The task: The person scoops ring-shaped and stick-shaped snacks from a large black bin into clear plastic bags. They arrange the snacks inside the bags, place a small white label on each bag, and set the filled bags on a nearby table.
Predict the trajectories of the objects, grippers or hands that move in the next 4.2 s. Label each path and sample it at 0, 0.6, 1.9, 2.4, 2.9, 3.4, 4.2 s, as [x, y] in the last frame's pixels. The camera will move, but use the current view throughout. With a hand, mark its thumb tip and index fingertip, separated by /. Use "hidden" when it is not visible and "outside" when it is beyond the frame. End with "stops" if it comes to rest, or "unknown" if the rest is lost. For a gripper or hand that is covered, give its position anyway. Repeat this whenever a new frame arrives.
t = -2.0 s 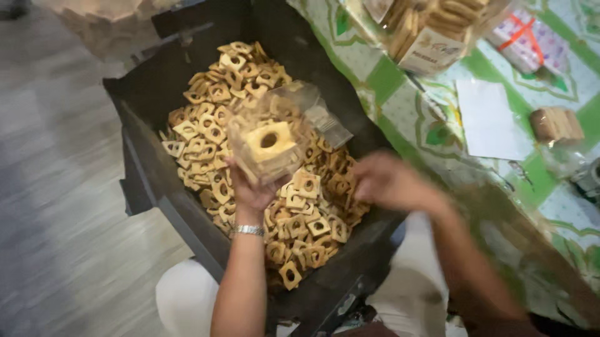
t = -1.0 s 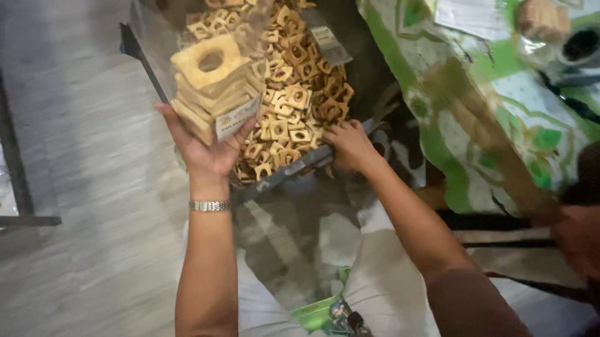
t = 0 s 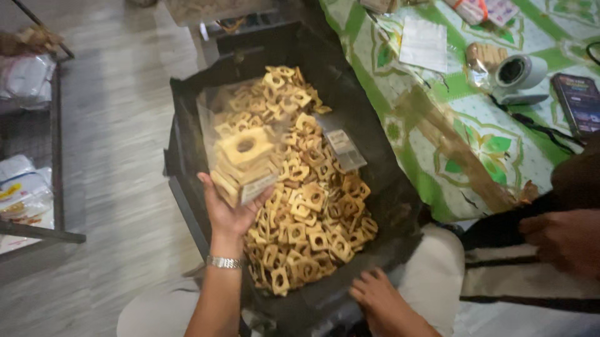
clear bag filled with square ring biscuits: [244, 154] [247, 170] [230, 157] [225, 158] [230, 162] [225, 160] [230, 141]
large black bin of biscuits: [291, 178] [269, 177] [272, 146] stops
small stack of square ring biscuits: hidden hidden hidden [273, 222] [313, 203] hidden hidden
left hand: [197, 176]/[238, 153] [214, 182]/[249, 166] [200, 170]/[232, 157] [195, 172]/[225, 156] [200, 176]/[229, 163] [195, 171]/[222, 160] [201, 160]/[230, 144]
right hand: [361, 306]/[354, 296] [332, 314]/[325, 293] [308, 216]/[313, 201] [278, 214]/[284, 215] [311, 203]/[309, 202] [317, 223]/[319, 222] [306, 220]/[302, 222]

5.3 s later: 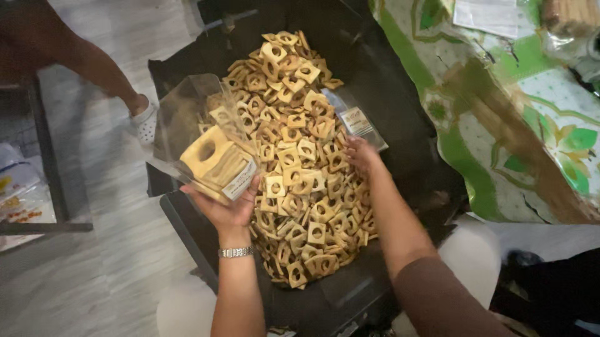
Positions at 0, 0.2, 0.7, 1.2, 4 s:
clear bag filled with square ring biscuits: [208, 150] [213, 150] [223, 150] [260, 146] hidden
small stack of square ring biscuits: [347, 148] [337, 165] [319, 157] [363, 47] hidden
left hand: [181, 190]/[214, 154] [185, 188]/[219, 153] [194, 183]/[228, 152] [226, 172]/[263, 147] [273, 190]/[237, 184]
right hand: [350, 140]/[344, 140] [332, 169]/[332, 171] [323, 153]/[328, 152] [378, 32]/[348, 43] [373, 70]/[383, 49]

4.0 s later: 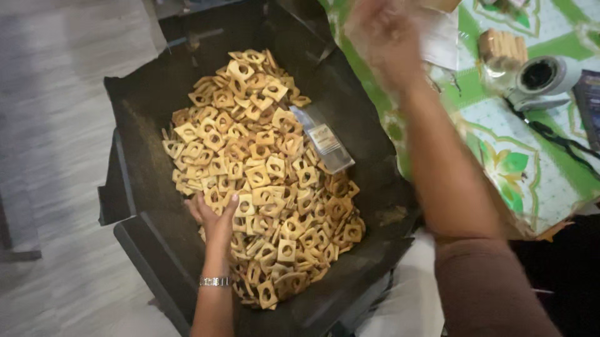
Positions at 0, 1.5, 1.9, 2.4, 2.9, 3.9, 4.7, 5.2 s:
empty clear plastic bag with white label: hidden [257, 207] [280, 219] [283, 234] [296, 234] [263, 222] [294, 232] [293, 261]
left hand: [238, 197]/[199, 192] [254, 190]/[249, 182] [251, 193]/[262, 204] [255, 204]/[264, 226] [270, 220]/[280, 228] [262, 223]/[263, 214] [337, 281]/[346, 246] [244, 208]/[256, 211]
right hand: [336, 72]/[346, 51] [294, 242]/[288, 231] [273, 186]/[276, 195] [265, 209]/[267, 212] [298, 199]/[311, 209] [284, 211]/[284, 208] [257, 223]/[246, 206] [257, 258]/[250, 247]

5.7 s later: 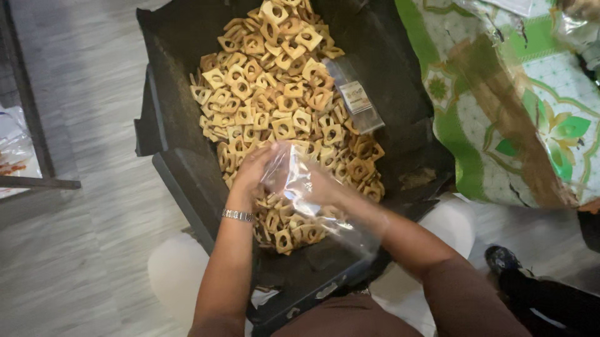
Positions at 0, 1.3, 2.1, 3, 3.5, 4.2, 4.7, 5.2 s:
empty clear plastic bag with white label: [319, 198] [338, 192] [330, 174] [286, 112] [287, 110] [283, 107] [281, 106] [284, 102]
square ring biscuit: hidden hidden hidden hidden hidden [313, 167] [319, 160] [286, 186]
left hand: [272, 142]/[284, 139] [299, 191]/[303, 134] [283, 167]/[292, 127] [230, 146]/[232, 111] [233, 142]/[236, 113] [229, 138]/[233, 113] stops
right hand: [283, 185]/[275, 172] [300, 164]/[288, 173] [316, 179]/[308, 162] [342, 135]/[341, 132] [293, 203]/[297, 199] [321, 167]/[323, 167] [324, 163]/[322, 152] [288, 202]/[281, 189]

